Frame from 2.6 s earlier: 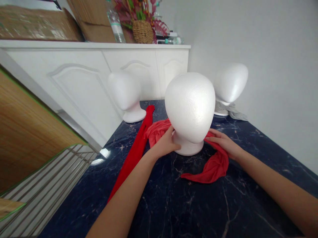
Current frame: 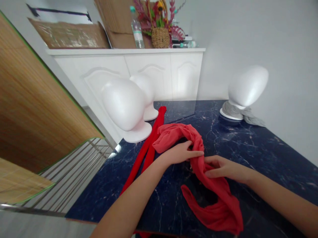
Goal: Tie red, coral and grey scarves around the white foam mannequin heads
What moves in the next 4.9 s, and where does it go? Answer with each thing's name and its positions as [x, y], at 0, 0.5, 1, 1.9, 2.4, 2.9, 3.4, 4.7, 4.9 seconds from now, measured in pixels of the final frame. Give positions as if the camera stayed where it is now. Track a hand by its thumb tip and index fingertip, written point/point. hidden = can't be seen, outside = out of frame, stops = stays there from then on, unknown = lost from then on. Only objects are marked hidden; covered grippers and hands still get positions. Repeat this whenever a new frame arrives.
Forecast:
white foam mannequin head: [246, 89] [246, 89] [246, 89] [246, 89] [244, 90] [244, 92] [247, 90] [202, 114] [203, 116]
coral scarf: [200, 162] [189, 162] [147, 155] [152, 142] stops
grey scarf: [242, 114] [242, 114] [242, 114] [242, 114] [233, 111] [230, 112] [229, 108] [254, 139] [249, 141]
left hand: [203, 155]/[199, 152] [193, 159]/[204, 145] [150, 149]/[153, 144] [178, 142]/[179, 136] [178, 142]/[179, 137] [178, 142]/[180, 137] [178, 143]/[180, 136] [188, 143]/[186, 128] [187, 143]/[187, 130]
right hand: [205, 174]/[195, 170] [197, 119]/[182, 129] unknown

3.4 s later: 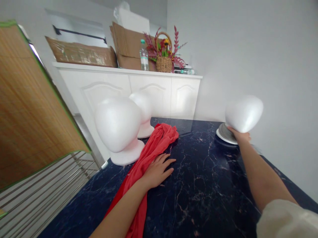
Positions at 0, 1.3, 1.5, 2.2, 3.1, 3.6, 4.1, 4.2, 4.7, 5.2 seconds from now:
white foam mannequin head: [242, 116] [202, 144] [202, 145] [202, 142] stops
grey scarf: [228, 134] [267, 192] [260, 190] [225, 192] [224, 194] [220, 192] [217, 207] [216, 207] [213, 199] [198, 203]
left hand: [173, 169]/[175, 161] [184, 174]/[183, 152] [184, 173]/[184, 156] [190, 191]/[198, 179] [186, 190]/[188, 186] [186, 194]/[187, 191] [179, 193]/[180, 190] [179, 193]/[181, 191] [172, 192]/[175, 190] [167, 163]/[165, 166]
right hand: [227, 127]/[242, 129] [208, 180]/[207, 155] [213, 175]/[207, 157] unknown

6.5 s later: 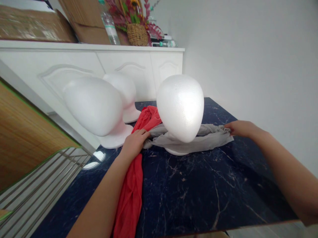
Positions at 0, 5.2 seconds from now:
grey scarf: [194, 141] [126, 177]
right hand: [230, 134]/[226, 133] [188, 111]/[186, 108]

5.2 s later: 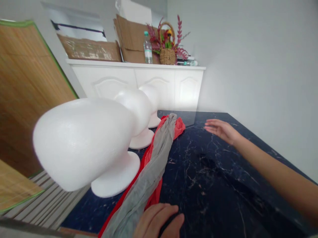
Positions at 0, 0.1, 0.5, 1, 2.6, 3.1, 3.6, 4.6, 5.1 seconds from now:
white foam mannequin head: [88, 145] [88, 145] [88, 145] [88, 145] [88, 145] [92, 143] [18, 128] [232, 134] [223, 139]
grey scarf: [152, 171] [152, 171] [152, 171] [152, 171] [152, 171] [152, 171] [152, 171] [152, 171] [167, 150]
right hand: [210, 124]/[208, 121] [229, 140]/[224, 138] [248, 182]/[240, 176] [244, 182]/[234, 171] [243, 185]/[234, 172] [242, 184]/[234, 171] [240, 195]/[236, 170] [223, 163]/[222, 140] [224, 168]/[221, 140]

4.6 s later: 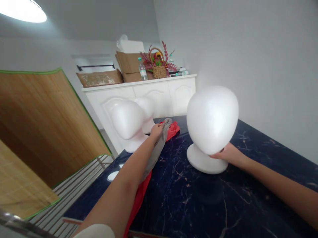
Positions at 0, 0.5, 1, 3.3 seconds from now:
white foam mannequin head: [212, 125] [206, 129] [207, 128] [206, 126]
grey scarf: [157, 151] [160, 143] [162, 135] [168, 157]
right hand: [206, 154]/[208, 134] [207, 158]/[206, 134] [206, 158]/[205, 134] [164, 88]/[165, 93]

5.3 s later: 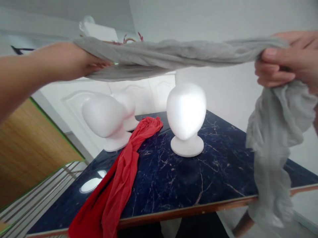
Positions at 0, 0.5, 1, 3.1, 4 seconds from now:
grey scarf: [199, 54] [210, 96] [213, 129] [182, 158] [185, 164]
left hand: [98, 68]/[103, 50] [140, 96]/[145, 96] unknown
right hand: [260, 60]/[266, 71] [212, 98]/[211, 98] [226, 131]/[227, 132] [209, 148]/[208, 149] [207, 146]/[209, 147]

